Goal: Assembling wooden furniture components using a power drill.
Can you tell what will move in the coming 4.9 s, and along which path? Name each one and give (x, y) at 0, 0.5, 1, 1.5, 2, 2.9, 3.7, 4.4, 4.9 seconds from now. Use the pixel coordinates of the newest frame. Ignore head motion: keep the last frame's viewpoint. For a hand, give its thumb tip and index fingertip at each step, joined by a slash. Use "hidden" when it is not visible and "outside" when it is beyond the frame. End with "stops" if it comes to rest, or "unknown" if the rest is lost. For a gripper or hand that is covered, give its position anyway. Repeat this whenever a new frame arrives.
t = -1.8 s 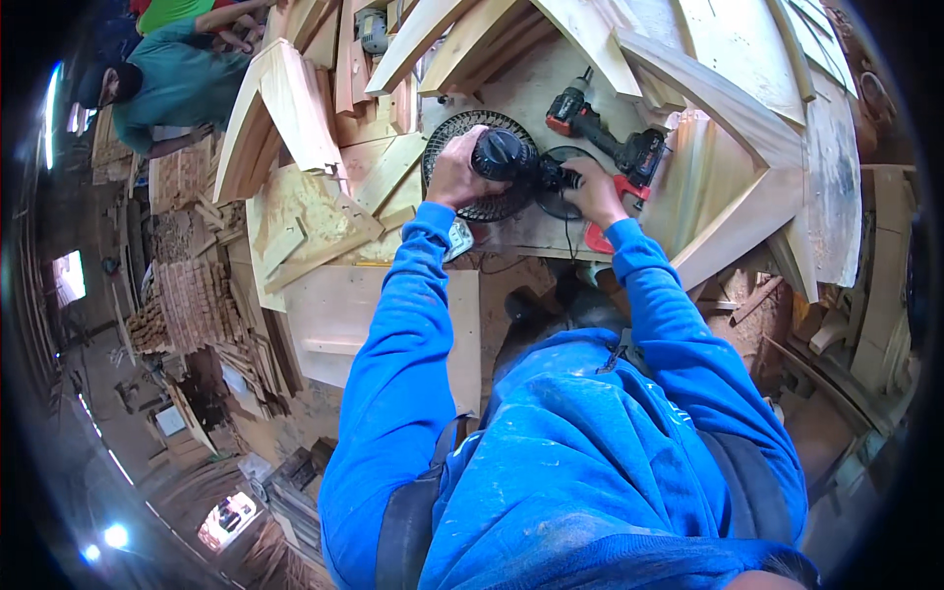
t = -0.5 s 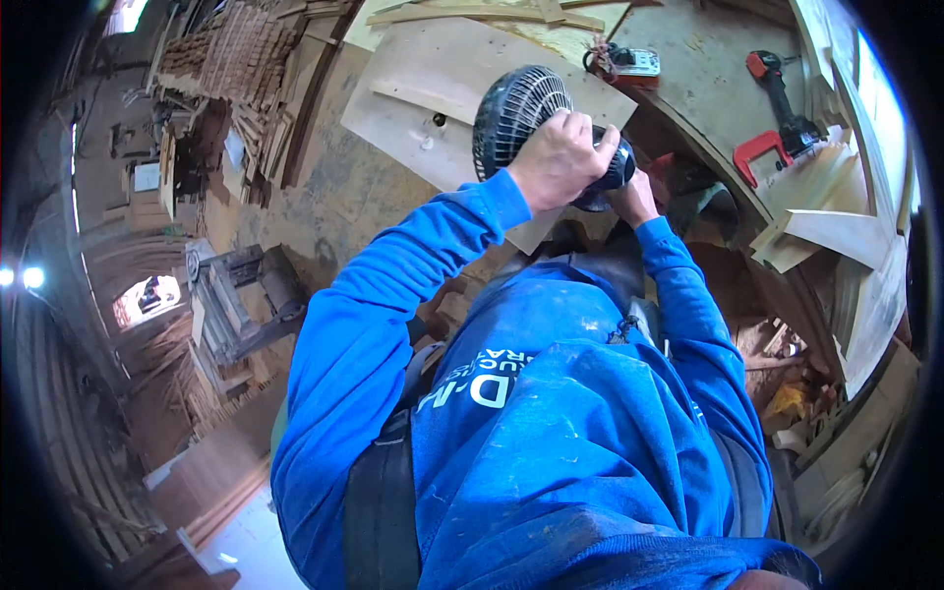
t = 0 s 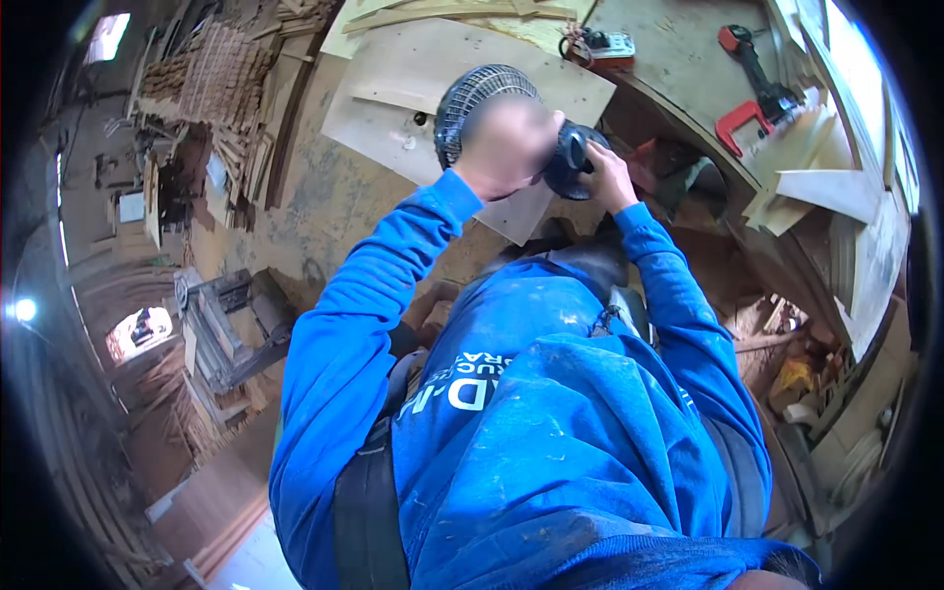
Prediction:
small black clip fan: (509, 130) (519, 137) (532, 154) (517, 150) (516, 164) (513, 227) (527, 211) (538, 203) (552, 162)
left hand: (537, 155)/(558, 116) (526, 175)/(557, 126) (538, 207)/(587, 159) (533, 185)/(576, 147) (547, 205)/(580, 160) (569, 251)/(552, 223) (601, 218)/(583, 205) (569, 240)/(548, 221) (589, 204)/(577, 184)
right hand: (580, 178)/(578, 143) (595, 171)/(598, 171) (604, 204)/(615, 205) (582, 187)/(586, 188) (580, 192)/(587, 190) (566, 170)/(573, 173) (594, 208)/(592, 167) (595, 214)/(596, 181) (611, 183)/(610, 156)

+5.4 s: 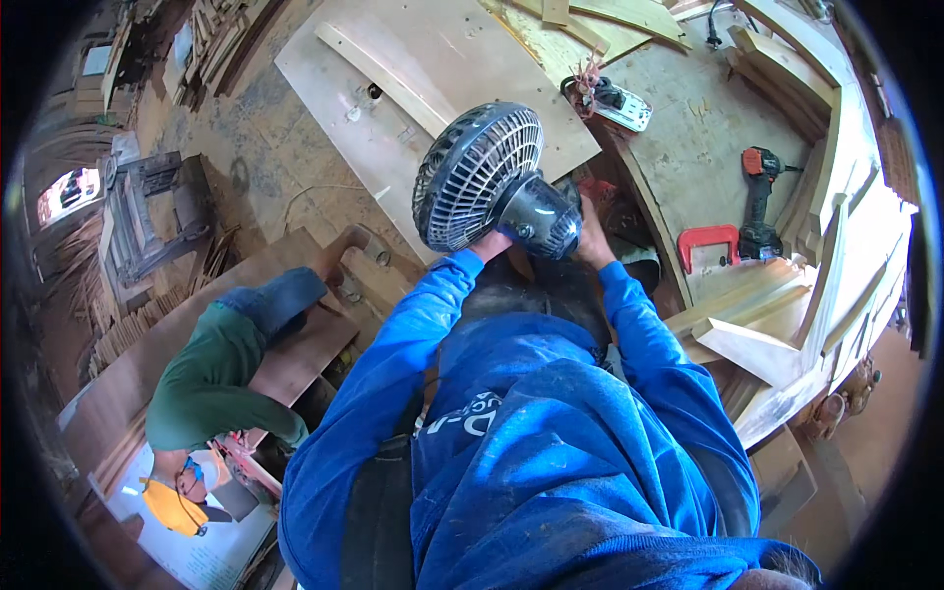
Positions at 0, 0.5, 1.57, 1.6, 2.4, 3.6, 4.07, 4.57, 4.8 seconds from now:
small black clip fan: (494, 189) (472, 203) (470, 198) (469, 197) (476, 211) (471, 220) (473, 206) stops
left hand: (529, 220)/(529, 191) (506, 230)/(508, 201) (482, 246)/(487, 222) (477, 247)/(481, 223) (476, 224)/(415, 151) (457, 219)/(389, 157) (395, 224)/(353, 182) (343, 210)/(339, 197) (352, 225)/(353, 218)
right hand: (547, 234)/(563, 193) (523, 242)/(545, 205) (534, 224)/(552, 201) (538, 225)/(559, 200) (502, 224)/(500, 192) (518, 236)/(518, 202) (535, 242)/(543, 199) (605, 216)/(616, 193) (633, 250)/(638, 240)

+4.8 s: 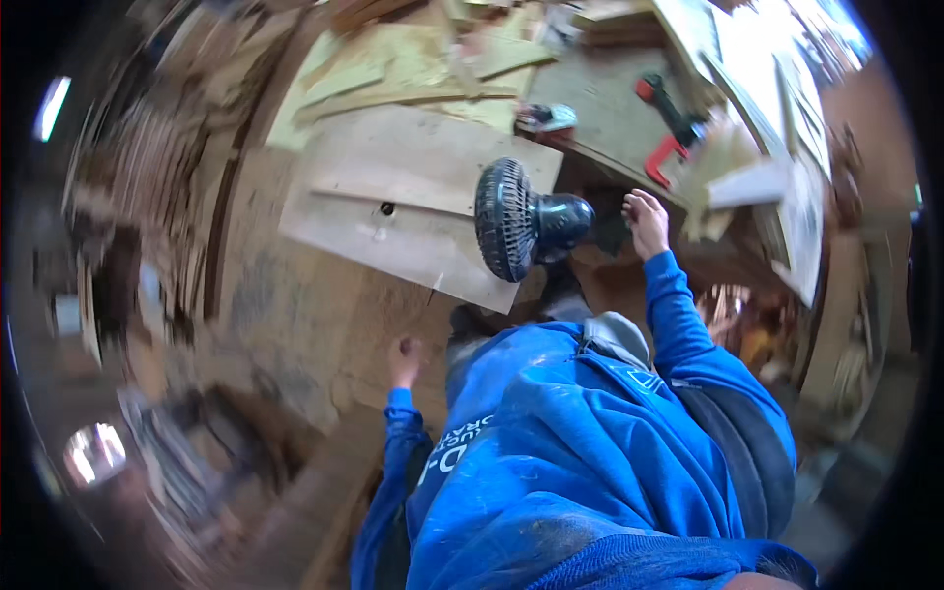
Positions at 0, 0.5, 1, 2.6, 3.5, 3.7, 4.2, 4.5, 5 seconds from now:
V-shaped joined wooden piece: (785, 171) (785, 171) (785, 171) (785, 171) (787, 175) (799, 169) (824, 180) (852, 184) (331, 283)
left hand: (413, 342)/(408, 338) (377, 337)/(373, 332) (342, 320)/(340, 313) (275, 270)/(275, 272) (336, 422)/(335, 425) (347, 422)/(346, 425) (304, 384)/(300, 377) (161, 293)/(126, 271) (353, 325)/(301, 270)
right hand: (631, 199)/(629, 192) (518, 326)/(517, 329) (474, 300)/(467, 296) (501, 351)/(497, 347) (723, 181)/(752, 215) (739, 185)/(743, 196) (745, 225)/(758, 228) (686, 312)/(746, 303) (468, 390)/(489, 348)

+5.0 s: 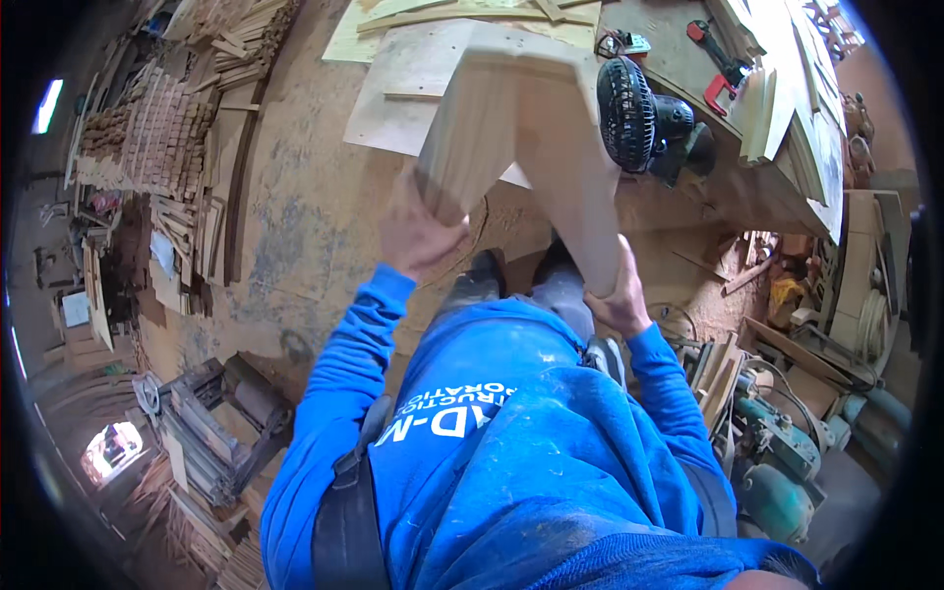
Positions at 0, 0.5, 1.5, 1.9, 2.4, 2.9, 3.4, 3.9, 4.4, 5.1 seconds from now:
V-shaped joined wooden piece: (519, 118) (538, 149) (529, 132) (524, 137) (519, 121) (512, 115) (503, 123) (503, 131) (511, 123) (504, 126)
left hand: (468, 219)/(408, 156) (482, 236)/(448, 186) (468, 183)/(454, 190) (456, 189)/(446, 199) (460, 186)/(456, 197) (456, 186)/(453, 194) (481, 191)/(479, 189) (481, 171)/(471, 181) (474, 180)/(464, 188) (472, 178)/(464, 187)
right hand: (591, 287)/(620, 233) (576, 268)/(590, 232) (531, 214)/(527, 160) (529, 184)/(556, 141) (529, 183)/(553, 145) (526, 182)/(548, 145) (519, 176)/(540, 139) (530, 173)/(544, 136) (534, 203)/(519, 170) (514, 182)/(511, 149)

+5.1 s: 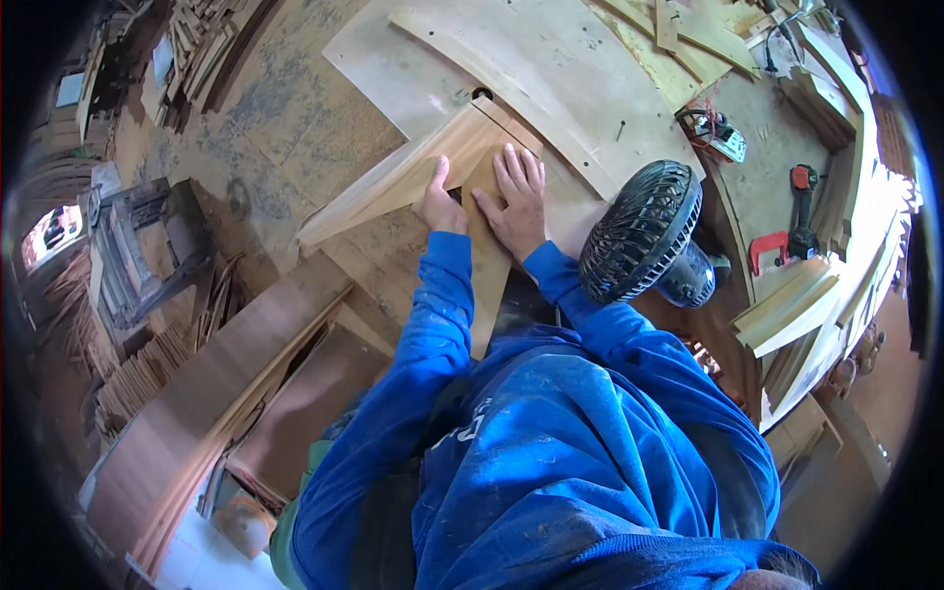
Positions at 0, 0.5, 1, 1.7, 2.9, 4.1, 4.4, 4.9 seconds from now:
small black clip fan: (649, 239) (649, 239) (649, 239) (645, 239) (694, 227) (690, 189) (687, 184) (706, 199)
V-shaped joined wooden piece: (478, 150) (468, 152) (457, 146) (452, 145) (449, 146) (460, 146) (463, 143) (471, 144)
left hand: (441, 158)/(433, 157) (425, 154)/(438, 155) (416, 149)/(432, 149) (412, 148)/(428, 148) (410, 151)/(422, 150) (421, 153)/(427, 148) (425, 150)/(429, 147) (430, 152)/(427, 150)
right hand: (477, 195)/(497, 156) (501, 279)/(496, 247) (575, 315)/(580, 298) (644, 253)/(634, 231) (694, 232)/(695, 218) (691, 220)/(683, 214) (695, 224)/(686, 211) (637, 278)/(646, 285)

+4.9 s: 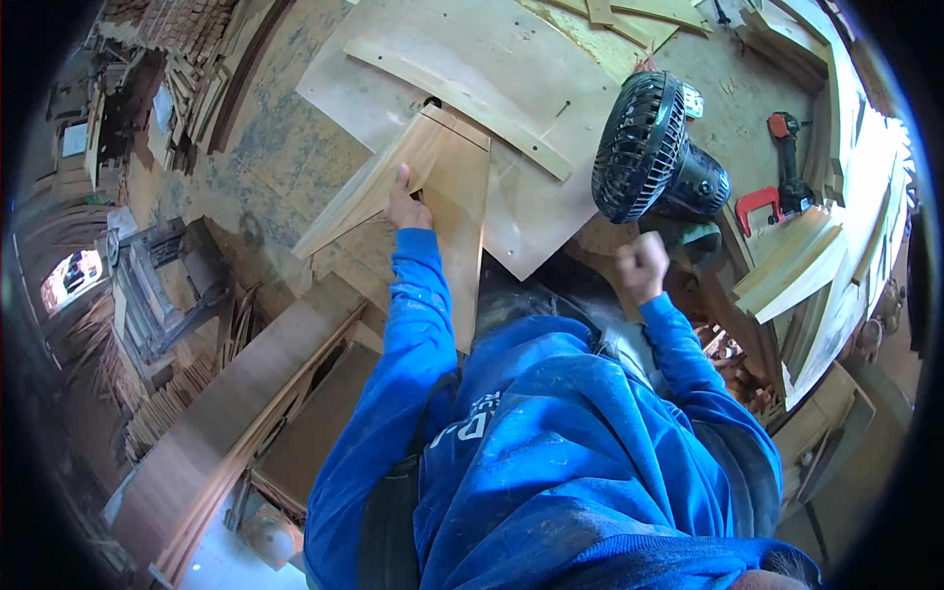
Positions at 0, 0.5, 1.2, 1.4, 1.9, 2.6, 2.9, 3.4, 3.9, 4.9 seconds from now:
V-shaped joined wooden piece: (440, 153) (443, 158) (446, 160) (442, 157) (439, 156) (435, 151) (430, 149) (420, 148) (414, 146) (405, 139)
left hand: (402, 167)/(402, 166) (410, 176)/(408, 174) (416, 175)/(413, 172) (415, 173)/(410, 173) (410, 173)/(406, 173) (399, 171)/(405, 166) (399, 166)/(397, 166) (386, 167)/(390, 163) (382, 158)/(390, 153) (376, 151)/(381, 151)
right hand: (614, 255)/(623, 260) (472, 214)/(460, 183) (463, 179)/(447, 149) (458, 177)/(443, 147) (453, 180)/(441, 148) (444, 173)/(434, 144) (440, 172)/(430, 143) (430, 170)/(420, 140) (425, 167)/(416, 136) (415, 157)/(405, 130)

